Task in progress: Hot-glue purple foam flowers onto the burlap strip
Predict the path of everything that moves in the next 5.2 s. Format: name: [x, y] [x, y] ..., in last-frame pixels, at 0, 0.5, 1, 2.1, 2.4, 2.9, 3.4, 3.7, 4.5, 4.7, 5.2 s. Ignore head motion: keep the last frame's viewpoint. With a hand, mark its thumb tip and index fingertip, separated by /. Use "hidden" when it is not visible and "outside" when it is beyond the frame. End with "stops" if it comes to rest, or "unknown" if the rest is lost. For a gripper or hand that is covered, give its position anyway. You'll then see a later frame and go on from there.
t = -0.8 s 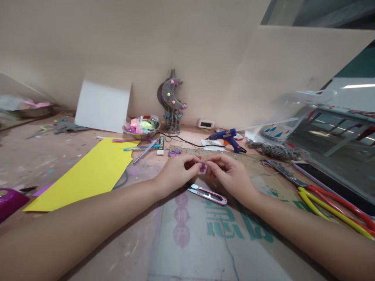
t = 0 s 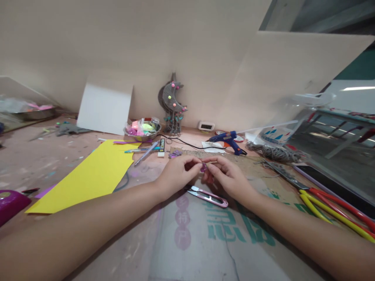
left hand: [201, 165]/[205, 169] [202, 165]/[204, 168] [201, 159]/[201, 163] [194, 153]/[191, 164] [202, 163]/[202, 166] [202, 167]/[201, 169] [202, 165]/[200, 168] [202, 163]/[203, 165] [201, 162]/[204, 166] [203, 167]/[201, 169] [200, 162]/[199, 165]
right hand: [208, 166]/[202, 162] [207, 165]/[204, 169] [207, 166]/[205, 171] [208, 165]/[206, 168] [208, 164]/[207, 168] [208, 165]/[205, 167] stops

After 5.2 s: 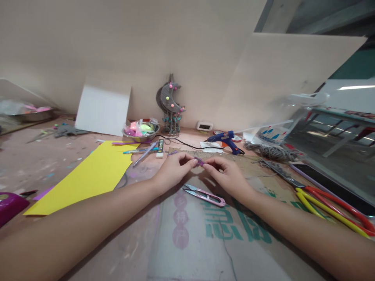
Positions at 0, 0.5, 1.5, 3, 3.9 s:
right hand: [205, 165]/[202, 166] [207, 163]/[205, 166] [207, 163]/[203, 163] [206, 164]/[203, 169] [208, 162]/[210, 167]

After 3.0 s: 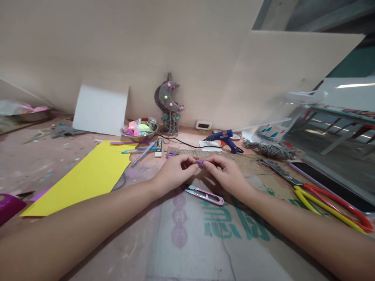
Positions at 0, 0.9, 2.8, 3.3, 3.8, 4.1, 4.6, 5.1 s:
blue hot glue gun: [223, 137] [223, 137] hidden [241, 132] [218, 151] [223, 149] [240, 162] [229, 168]
left hand: [198, 165]/[197, 168] [196, 165]/[193, 170] [196, 165]/[193, 166] stops

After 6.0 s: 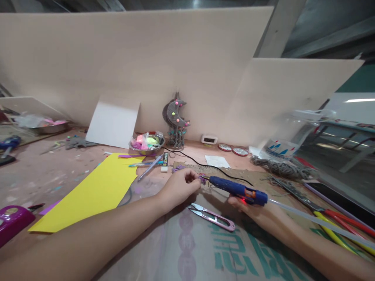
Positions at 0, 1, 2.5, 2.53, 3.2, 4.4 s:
blue hot glue gun: [238, 190] [251, 146] [233, 153] stops
left hand: [200, 182]/[198, 183] [200, 180]/[197, 182] [204, 178]/[201, 183] [204, 178]/[201, 183] [206, 182]/[205, 183] [186, 160]/[189, 170]
right hand: [230, 195]/[236, 203] [242, 151]/[240, 157] [220, 171]/[215, 170] [217, 172]/[213, 170] [207, 181]/[207, 184] [208, 178]/[208, 184]

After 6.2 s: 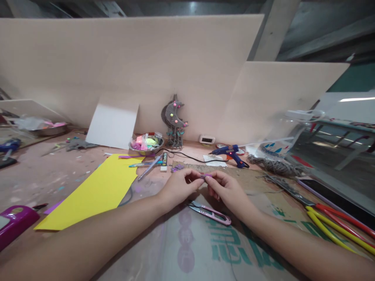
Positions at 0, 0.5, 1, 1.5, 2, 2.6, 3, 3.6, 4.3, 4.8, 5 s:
right hand: [206, 176]/[205, 180] [205, 178]/[205, 182] [206, 181]/[205, 180] [206, 180]/[205, 182] [212, 178]/[206, 178] [206, 180]/[201, 182] [207, 180]/[201, 181] [208, 179]/[202, 178] [206, 177]/[205, 180] [210, 180]/[208, 175] [225, 166]/[230, 166]

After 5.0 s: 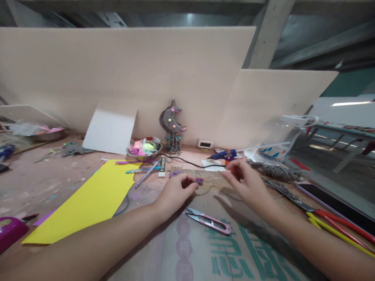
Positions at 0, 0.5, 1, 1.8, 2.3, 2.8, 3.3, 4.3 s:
blue hot glue gun: [226, 155] [227, 157] [233, 152] [233, 190] [230, 191] stops
right hand: [223, 172]/[228, 171] [225, 164]/[229, 162] [228, 157]/[227, 161] [224, 194]/[226, 197] [223, 196]/[225, 197] [220, 198]/[225, 199] [221, 197]/[225, 198] [223, 196]/[228, 199]

